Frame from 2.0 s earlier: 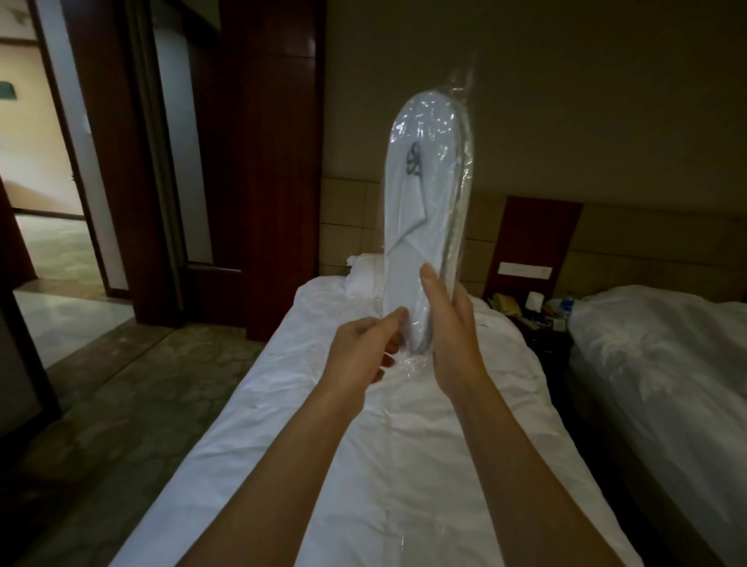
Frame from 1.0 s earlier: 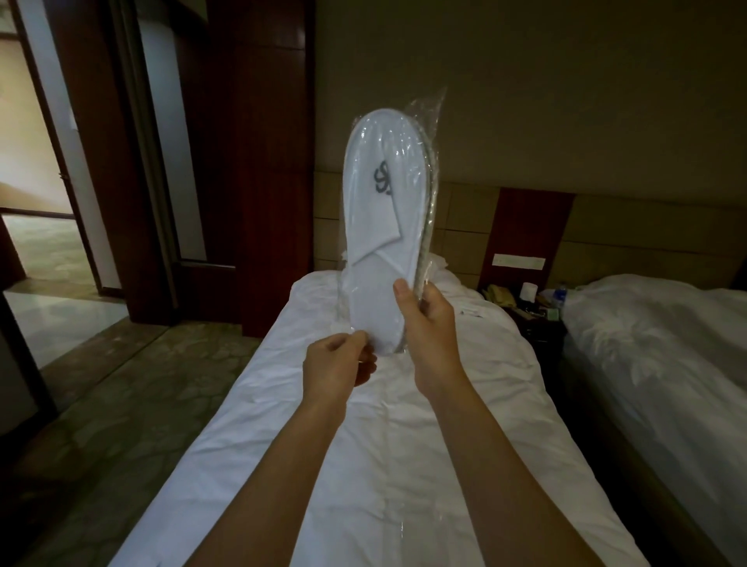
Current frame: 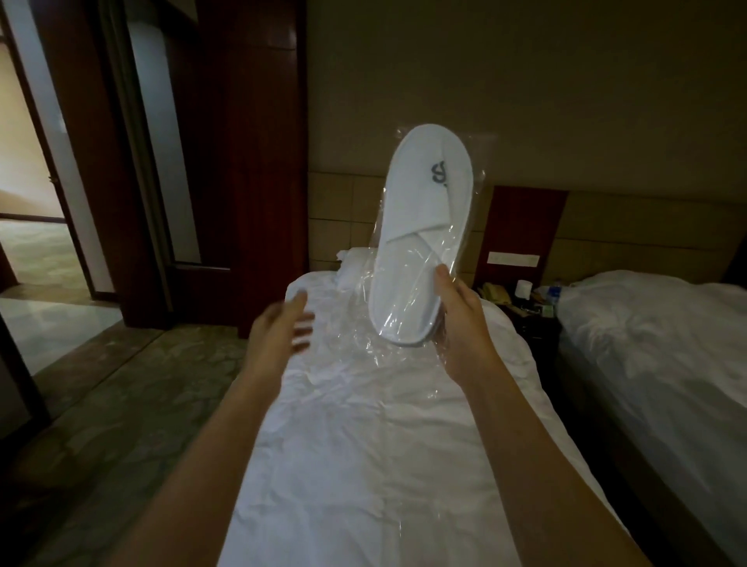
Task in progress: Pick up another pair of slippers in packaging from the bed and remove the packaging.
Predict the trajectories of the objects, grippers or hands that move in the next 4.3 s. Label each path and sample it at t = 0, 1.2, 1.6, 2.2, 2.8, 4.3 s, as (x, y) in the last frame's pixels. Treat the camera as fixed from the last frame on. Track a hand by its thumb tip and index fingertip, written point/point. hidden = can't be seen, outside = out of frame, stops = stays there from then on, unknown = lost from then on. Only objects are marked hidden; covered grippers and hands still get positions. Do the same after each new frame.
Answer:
white slipper with grey logo: (419, 234) (356, 209) (358, 232) (367, 321) (372, 370) outside
clear plastic bag: (421, 242) (356, 209) (360, 224) (366, 283) (361, 294) outside
left hand: (308, 291)/(309, 305) (355, 235)/(354, 226) (359, 245)/(357, 241) (363, 296)/(363, 289) (364, 312)/(359, 308) (392, 548)/(399, 540)
right hand: (431, 266)/(424, 266) (368, 326)/(382, 312) (367, 334)/(370, 331) (369, 406)/(372, 396) (383, 459)/(383, 452) outside

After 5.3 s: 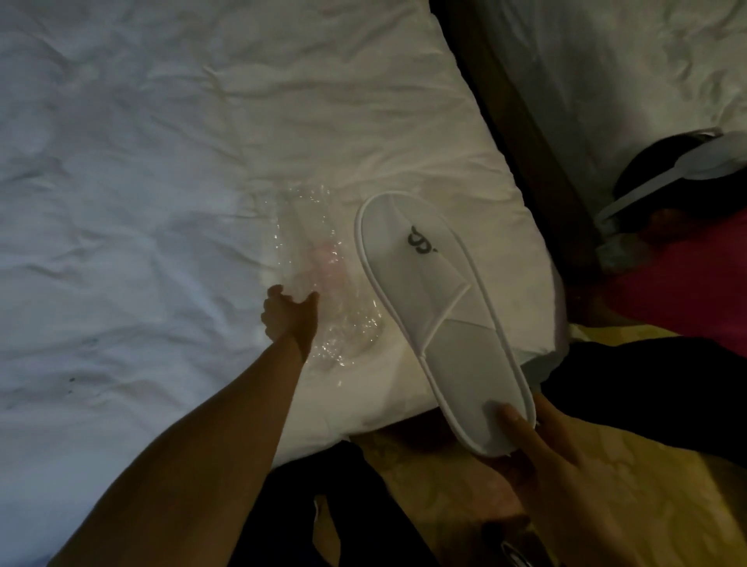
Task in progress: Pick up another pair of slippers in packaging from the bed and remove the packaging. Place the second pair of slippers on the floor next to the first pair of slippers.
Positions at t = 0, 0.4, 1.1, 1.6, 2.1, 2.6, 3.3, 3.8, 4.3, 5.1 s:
white slipper with grey logo: (444, 321) (374, 280) (99, 273) outside outside outside outside outside outside outside
left hand: (317, 291)/(285, 289) (282, 262)/(278, 265) (68, 290)/(93, 268) outside outside unknown
right hand: (501, 407)/(497, 383) (437, 359)/(424, 342) (216, 357)/(218, 334) outside/(33, 469) outside outside outside outside outside outside

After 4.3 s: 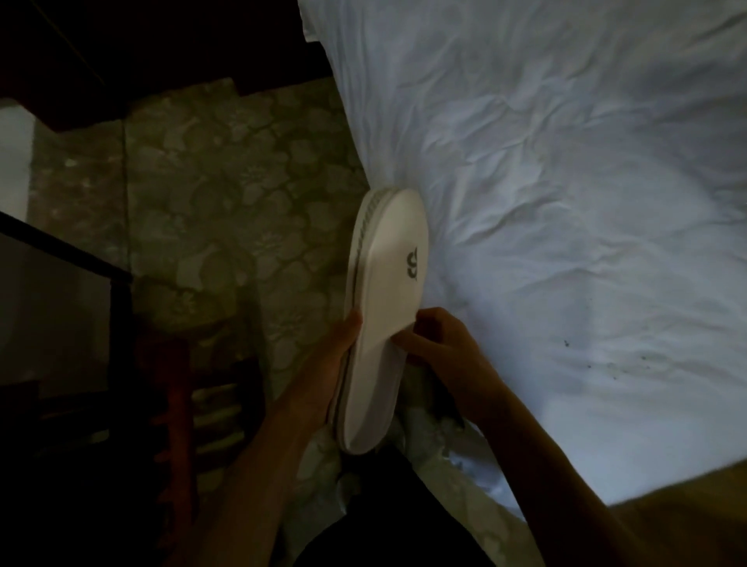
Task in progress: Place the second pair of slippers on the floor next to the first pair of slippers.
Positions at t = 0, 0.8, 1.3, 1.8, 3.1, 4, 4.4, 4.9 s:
white slipper with grey logo: (385, 319) (407, 371) (448, 422) (416, 395) (372, 406) (398, 412) (402, 417) (403, 417)
white slipper with grey logo: (349, 310) (395, 347) (470, 402) (429, 378) (404, 401) (426, 413) (431, 415) (434, 413)
left hand: (362, 312)/(371, 306) (398, 350)/(400, 348) (468, 418)/(462, 421) (426, 381)/(424, 392) (391, 400)/(422, 395) (412, 412)/(438, 406) (418, 415)/(443, 409) (419, 416)/(444, 408)
right hand: (392, 331)/(400, 320) (402, 385)/(416, 372) (440, 432)/(458, 426) (406, 395)/(418, 403) (363, 404)/(366, 413) (388, 412)/(390, 414) (392, 418)/(393, 419) (394, 419)/(391, 418)

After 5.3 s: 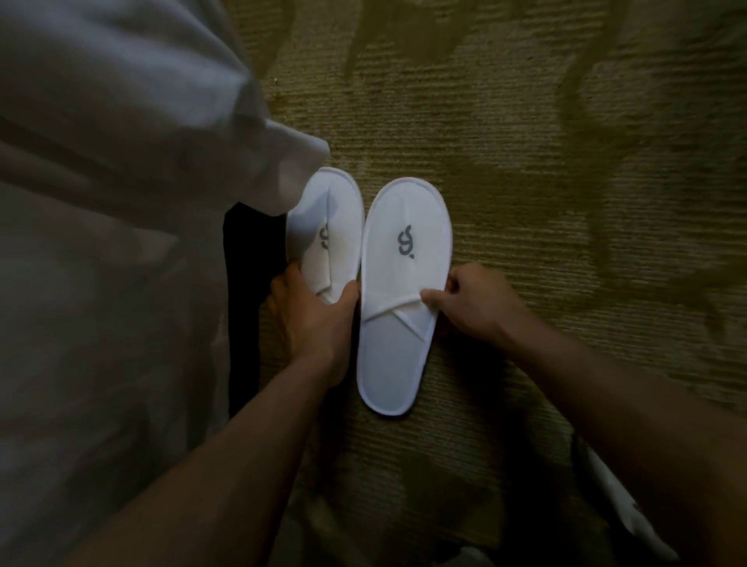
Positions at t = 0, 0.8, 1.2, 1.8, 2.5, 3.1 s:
white slipper with grey logo: (402, 295) (410, 277) (406, 272) stops
white slipper with grey logo: (323, 275) (327, 268) (331, 256) (332, 251) stops
left hand: (354, 277)/(298, 262) (357, 271)/(296, 253) (365, 257)/(303, 234) (363, 251)/(300, 228) (361, 254)/(302, 228) (350, 257)/(326, 243)
right hand: (420, 287)/(433, 301) (430, 272)/(443, 281) (428, 268)/(443, 273) (430, 259)/(449, 267) (434, 260)/(448, 276) (438, 265)/(453, 273)

